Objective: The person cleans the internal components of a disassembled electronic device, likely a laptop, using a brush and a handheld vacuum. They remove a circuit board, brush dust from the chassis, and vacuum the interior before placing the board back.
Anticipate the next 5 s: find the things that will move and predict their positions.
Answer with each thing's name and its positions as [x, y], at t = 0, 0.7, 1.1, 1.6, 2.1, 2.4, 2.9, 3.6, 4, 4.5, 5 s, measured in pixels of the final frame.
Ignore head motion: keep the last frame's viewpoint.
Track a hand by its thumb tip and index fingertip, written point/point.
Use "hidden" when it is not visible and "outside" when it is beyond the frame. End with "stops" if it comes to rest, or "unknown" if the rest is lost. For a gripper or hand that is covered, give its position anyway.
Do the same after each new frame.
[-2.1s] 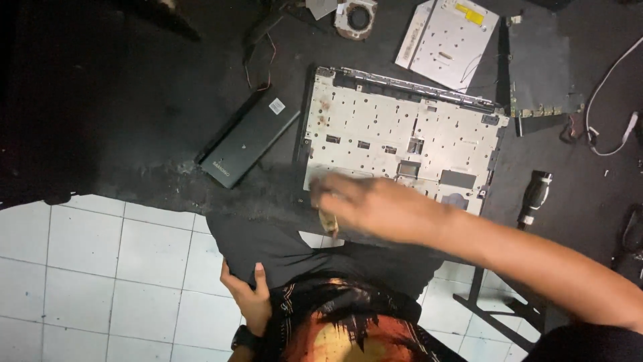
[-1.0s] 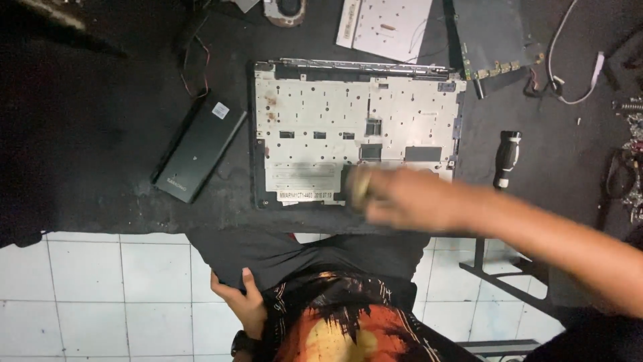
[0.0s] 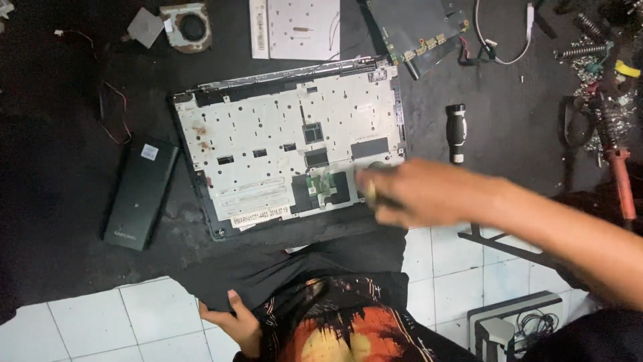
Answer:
wooden-handled paintbrush: [371, 190] [411, 117] [409, 206] [280, 216] [399, 148] [241, 205] [217, 154] [211, 66] [329, 70] [278, 90] [405, 74]
right hand: [375, 216]/[368, 205] [403, 135]/[411, 114] [395, 216]/[410, 204] [272, 228]/[274, 220] [380, 155]/[390, 149] [243, 223]/[243, 214] [216, 173]/[208, 158] [203, 87]/[190, 54] [312, 81]/[315, 77] [295, 102]/[296, 105] [396, 75]/[403, 73]

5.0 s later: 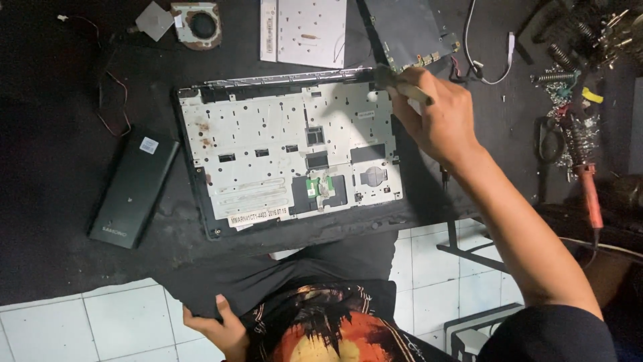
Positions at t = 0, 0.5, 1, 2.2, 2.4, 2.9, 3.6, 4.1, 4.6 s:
wooden-handled paintbrush: [404, 87] [414, 106] [425, 185] [338, 182] [337, 182] [369, 173] [420, 156] stops
black and white screwdriver: [446, 144] [446, 144] [446, 144] [446, 144] [446, 144] [446, 144] [446, 144] [446, 144] [490, 104]
right hand: [397, 87]/[404, 86] [407, 108]/[413, 98] [414, 195]/[422, 181] [325, 189]/[331, 183] [325, 197]/[327, 191] [349, 183]/[350, 189] [462, 132]/[473, 150] [456, 145]/[476, 148] [472, 119]/[502, 98]

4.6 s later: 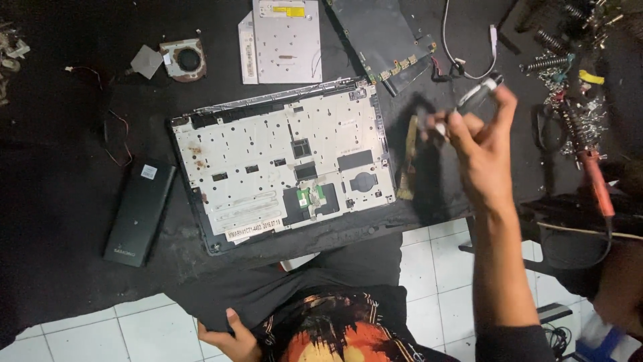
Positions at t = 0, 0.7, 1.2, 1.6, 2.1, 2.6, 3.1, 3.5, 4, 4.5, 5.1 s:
black and white screwdriver: [470, 102] [404, 56] [404, 52] [398, 57] [395, 57] stops
right hand: [453, 118]/[482, 94] [385, 67]/[425, 37] [384, 66]/[426, 33] [374, 68]/[418, 38] [371, 71]/[416, 38] [356, 75]/[408, 33] [366, 70]/[410, 35] [359, 72]/[409, 32] [366, 71]/[409, 37] [372, 71]/[407, 38] [363, 73]/[413, 35]

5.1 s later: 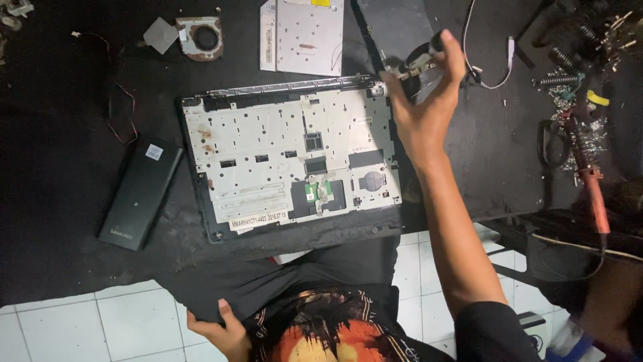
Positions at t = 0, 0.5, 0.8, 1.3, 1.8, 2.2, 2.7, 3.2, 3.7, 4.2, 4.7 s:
black and white screwdriver: [419, 58] [442, 56] [448, 57] [436, 56] [424, 58] [417, 58] [446, 55] [444, 152] [432, 207] [437, 199] [429, 214]
left hand: [218, 301]/[192, 308] [219, 302]/[193, 307] [219, 302]/[192, 307] [220, 303]/[192, 309] [219, 302]/[192, 308] [219, 302]/[192, 308] [219, 301]/[192, 308] [232, 300]/[245, 295] [361, 229]/[363, 228] [338, 146]/[336, 140] [310, 28]/[309, 30]
right hand: [386, 71]/[447, 38] [416, 65]/[479, 41] [420, 67]/[487, 42] [412, 67]/[471, 39] [399, 71]/[452, 40] [393, 71]/[439, 37] [407, 66]/[486, 36] [403, 174]/[485, 130] [394, 223]/[466, 192] [406, 214]/[471, 184] [401, 231]/[454, 202]

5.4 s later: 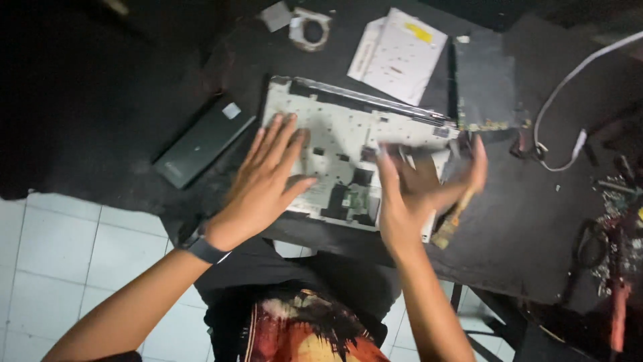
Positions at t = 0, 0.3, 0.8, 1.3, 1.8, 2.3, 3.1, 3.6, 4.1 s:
black and white screwdriver: [422, 156] [297, 43] [301, 49] [291, 57] [279, 72] [285, 65] [286, 56] [292, 56] [294, 50]
left hand: [314, 181]/[308, 131] [309, 173]/[294, 148] [307, 177]/[295, 138] [308, 177]/[295, 143] [310, 176]/[294, 148] [307, 176]/[293, 150] [307, 176]/[296, 140] stops
right hand: [385, 152]/[471, 145] [275, 67]/[315, 22] [277, 70]/[320, 29] [283, 83]/[305, 43] [272, 91]/[279, 57] [277, 85]/[291, 47] [260, 79]/[300, 33] [269, 77]/[305, 35] [272, 72]/[307, 27]

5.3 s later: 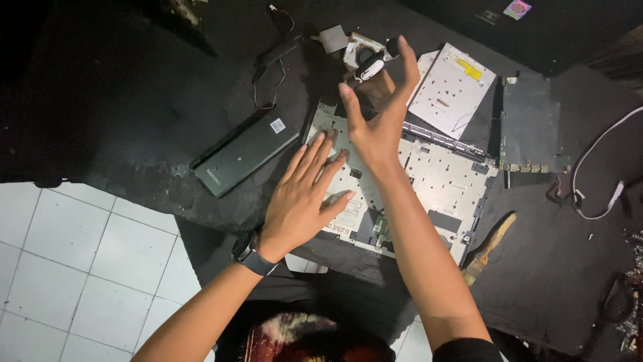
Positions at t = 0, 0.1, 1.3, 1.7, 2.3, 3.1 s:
black and white screwdriver: [371, 67] [370, 67] [353, 75] [355, 72] [402, 66] [409, 64]
left hand: [353, 193]/[346, 157] [352, 194]/[346, 157] [353, 194]/[344, 160] [353, 194]/[345, 159] [347, 187]/[350, 165] [330, 102]/[330, 98]
right hand: [340, 86]/[401, 46] [337, 87]/[401, 46] [328, 91]/[375, 60] [324, 92]/[380, 51] [363, 73]/[439, 49] [375, 76]/[441, 46]

